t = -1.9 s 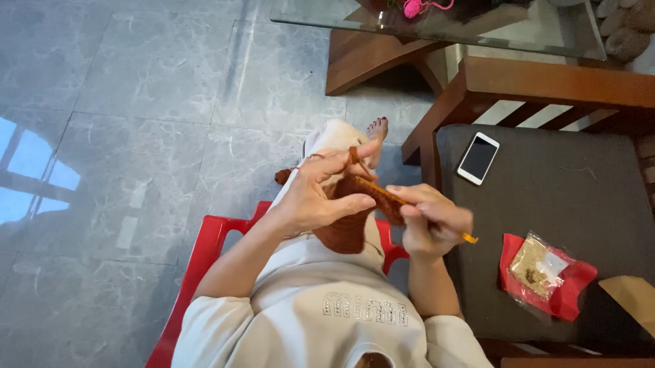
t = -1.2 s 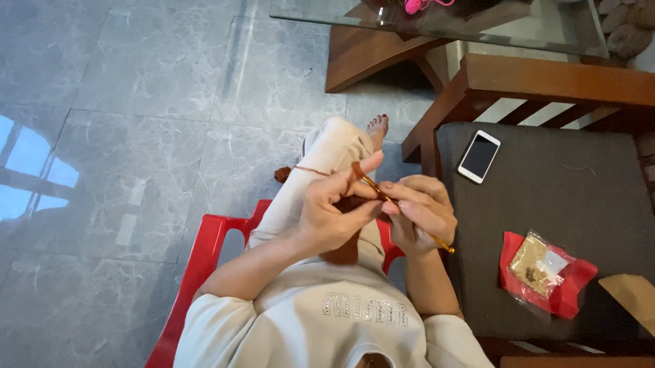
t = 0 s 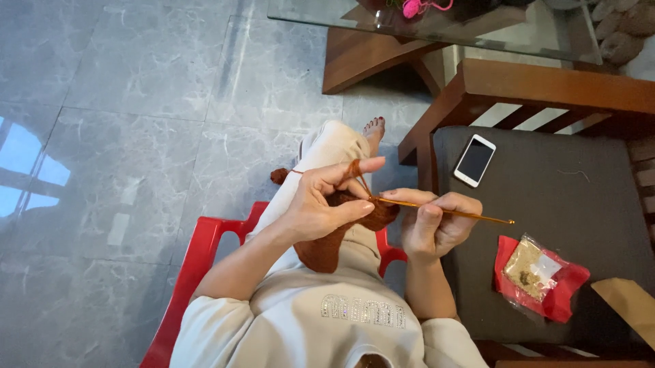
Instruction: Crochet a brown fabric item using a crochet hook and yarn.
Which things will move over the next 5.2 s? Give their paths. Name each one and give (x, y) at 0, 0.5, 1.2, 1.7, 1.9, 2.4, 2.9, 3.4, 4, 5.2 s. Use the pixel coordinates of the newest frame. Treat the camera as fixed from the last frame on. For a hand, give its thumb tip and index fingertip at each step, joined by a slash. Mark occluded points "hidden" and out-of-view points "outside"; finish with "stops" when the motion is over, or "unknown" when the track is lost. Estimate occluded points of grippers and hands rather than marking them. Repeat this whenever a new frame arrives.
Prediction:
orange-gold crochet hook: (440, 210) (436, 191) (417, 183) (438, 179) (447, 183) (417, 197) (402, 184) (404, 196) (402, 197) (445, 212)
brown crocheted fabric piece: (336, 227) (336, 227) (350, 228) (373, 221) (376, 229) (357, 237) (349, 233) (340, 222) (338, 227) (333, 231)
left hand: (373, 206)/(376, 160) (368, 210)/(385, 179) (376, 214)/(377, 187) (296, 171)/(301, 195) (323, 214)/(309, 213) (360, 170)/(349, 164) (393, 207)/(341, 117) (384, 197)/(352, 126) (382, 201)/(350, 126) (370, 214)/(374, 144)
right hand: (440, 209)/(436, 212) (434, 190)/(434, 195) (406, 180)/(411, 185) (443, 170)/(440, 176) (453, 173)/(449, 178) (419, 188)/(417, 194) (404, 181)/(405, 188) (389, 187)/(400, 194) (391, 196)/(401, 193) (442, 212)/(438, 211)

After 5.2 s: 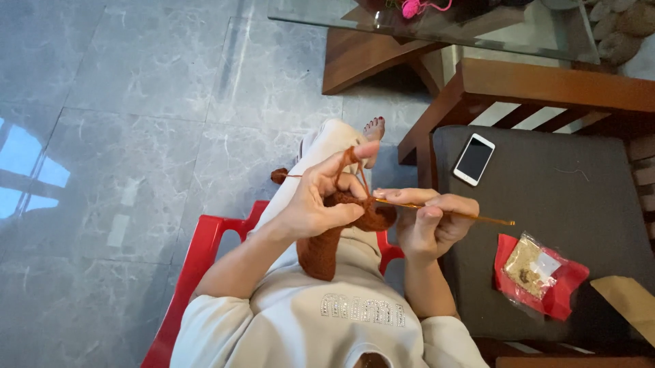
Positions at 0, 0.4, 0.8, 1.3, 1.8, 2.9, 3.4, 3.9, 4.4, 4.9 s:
orange-gold crochet hook: (442, 212) (436, 195) (405, 203) (417, 191) (405, 215) (431, 193) (423, 225) (393, 219) (424, 220) (445, 216)
brown crocheted fabric piece: (332, 231) (335, 233) (339, 230) (357, 222) (355, 224) (337, 234) (346, 225) (346, 235) (337, 237) (339, 241)
left hand: (368, 214)/(372, 144) (361, 220)/(382, 168) (374, 194)/(361, 144) (385, 229)/(374, 152) (380, 194)/(375, 145) (363, 211)/(373, 182) (359, 202)/(368, 194) (373, 194)/(370, 161) (352, 193)/(344, 192) (361, 227)/(339, 191)
right hand: (439, 211)/(435, 210) (436, 196)/(429, 196) (381, 195)/(390, 200) (406, 186)/(409, 191) (389, 203)/(401, 207) (430, 190)/(427, 196) (399, 211)/(397, 214) (375, 210)/(387, 213) (423, 229)/(418, 219) (442, 215)/(434, 216)

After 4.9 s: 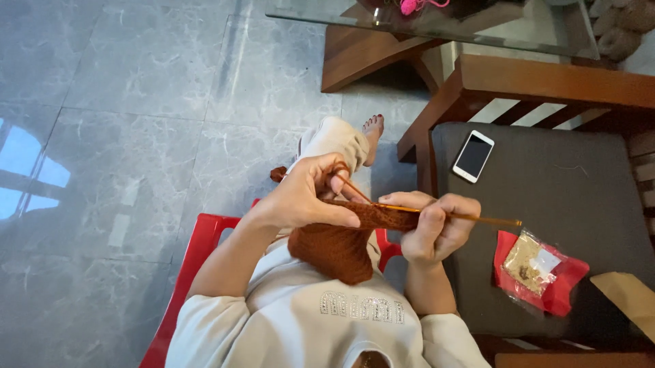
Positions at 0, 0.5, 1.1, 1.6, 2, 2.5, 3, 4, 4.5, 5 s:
orange-gold crochet hook: (446, 214) (424, 191) (421, 183) (390, 204) (426, 204) (443, 208) (435, 189) (404, 200) (390, 205) (434, 209)
brown crocheted fabric piece: (340, 239) (341, 232) (354, 228) (346, 233) (344, 234) (340, 230) (336, 235) (337, 233) (338, 237) (328, 231)
left hand: (361, 225)/(340, 189) (361, 202)/(353, 185) (379, 187)/(341, 108) (382, 200)/(348, 122) (379, 202)/(352, 123) (374, 200)/(362, 126) (369, 216)/(375, 147) (373, 193)/(344, 122) (383, 208)/(364, 132) (372, 200)/(352, 124)
right hand: (442, 212)/(435, 213) (417, 187)/(418, 194) (424, 177)/(422, 179) (372, 210)/(384, 209) (428, 210)/(419, 203) (443, 210)/(434, 208) (440, 187)/(435, 191) (395, 195)/(408, 201) (383, 215)/(392, 215) (432, 212)/(430, 209)

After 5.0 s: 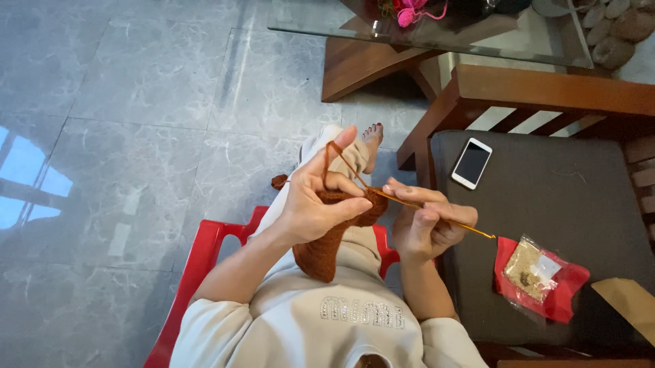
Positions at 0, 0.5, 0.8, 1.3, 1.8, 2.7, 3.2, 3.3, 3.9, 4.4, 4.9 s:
orange-gold crochet hook: (431, 213) (435, 219) (430, 228) (396, 216) (404, 215) (421, 228) (441, 234) (443, 229) (408, 200) (390, 200) (419, 219)
brown crocheted fabric piece: (327, 235) (330, 237) (340, 234) (336, 238) (336, 239) (335, 236) (325, 238) (326, 239) (339, 236) (351, 229) (358, 242)
left hand: (370, 205)/(350, 132) (362, 218)/(374, 156) (378, 205)/(364, 134) (378, 210)/(360, 144) (382, 215)/(354, 135) (370, 201)/(347, 129) (359, 218)/(373, 164) (360, 217)/(373, 165) (380, 208)/(375, 162) (352, 238)/(367, 181) (384, 230)/(381, 215)
right hand: (429, 216)/(427, 213) (438, 222)/(435, 218) (429, 237)/(431, 225) (377, 217)/(390, 217) (387, 218)/(399, 210) (412, 239)/(417, 228) (441, 239)/(441, 232) (445, 233)/(445, 226) (406, 199)/(410, 200) (379, 195)/(386, 202) (414, 210)/(415, 217)

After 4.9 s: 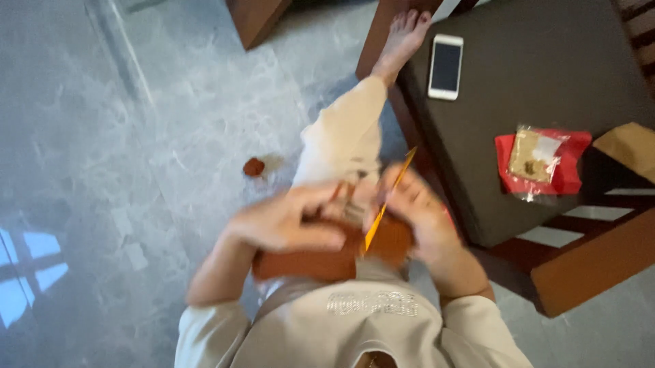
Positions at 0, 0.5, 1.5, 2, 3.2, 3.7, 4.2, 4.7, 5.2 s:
orange-gold crochet hook: (388, 201) (409, 169) (398, 234) (402, 177) (376, 218) (413, 190) (383, 189) (395, 179) (386, 179)
brown crocheted fabric piece: (330, 249) (340, 204) (346, 218) (333, 216) (336, 230) (335, 219) (330, 219) (330, 220) (338, 211)
left hand: (351, 242)/(345, 220) (362, 189)/(379, 153) (370, 218)/(368, 172) (354, 209)/(351, 171) (359, 203)/(352, 155) (348, 197)/(353, 180) (353, 198)/(354, 173) (320, 173)/(295, 184) (358, 219)/(313, 118)
right hand: (381, 194)/(384, 198) (397, 167)/(400, 170) (385, 238)/(391, 228) (406, 170)/(398, 177) (364, 217)/(371, 214) (416, 186)/(411, 199) (367, 188)/(376, 186) (391, 175)/(396, 179) (384, 174)/(390, 175)

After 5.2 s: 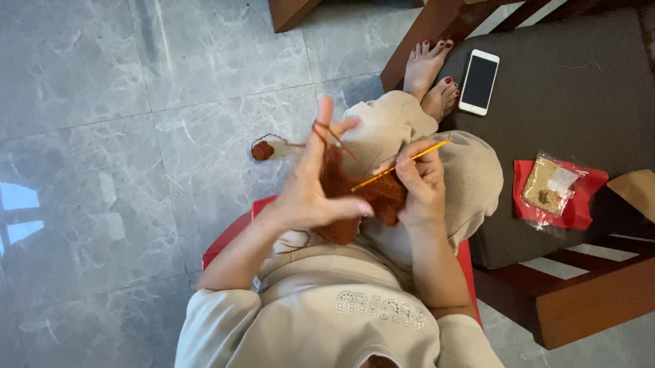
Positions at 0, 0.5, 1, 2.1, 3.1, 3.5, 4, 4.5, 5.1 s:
orange-gold crochet hook: (400, 165) (386, 212) (417, 184) (414, 175) (415, 192) (438, 197) (438, 194) (427, 170) (415, 178)
brown crocheted fabric piece: (348, 199) (339, 214) (326, 218) (338, 220) (334, 220) (326, 217) (325, 222) (326, 217) (343, 208)
left hand: (372, 212)/(322, 98) (369, 189)/(331, 120) (366, 199)/(333, 101) (363, 207)/(359, 128) (373, 196)/(344, 108) (368, 193)/(350, 123) (367, 209)/(372, 143) (371, 199)/(371, 147) (364, 196)/(357, 134)
right hand: (399, 160)/(404, 160) (371, 210)/(380, 213) (422, 185)/(422, 187) (415, 171)/(414, 172) (409, 195)/(408, 188) (442, 202)/(437, 198) (451, 197)/(441, 191) (434, 168)/(428, 170) (406, 175)/(404, 183)

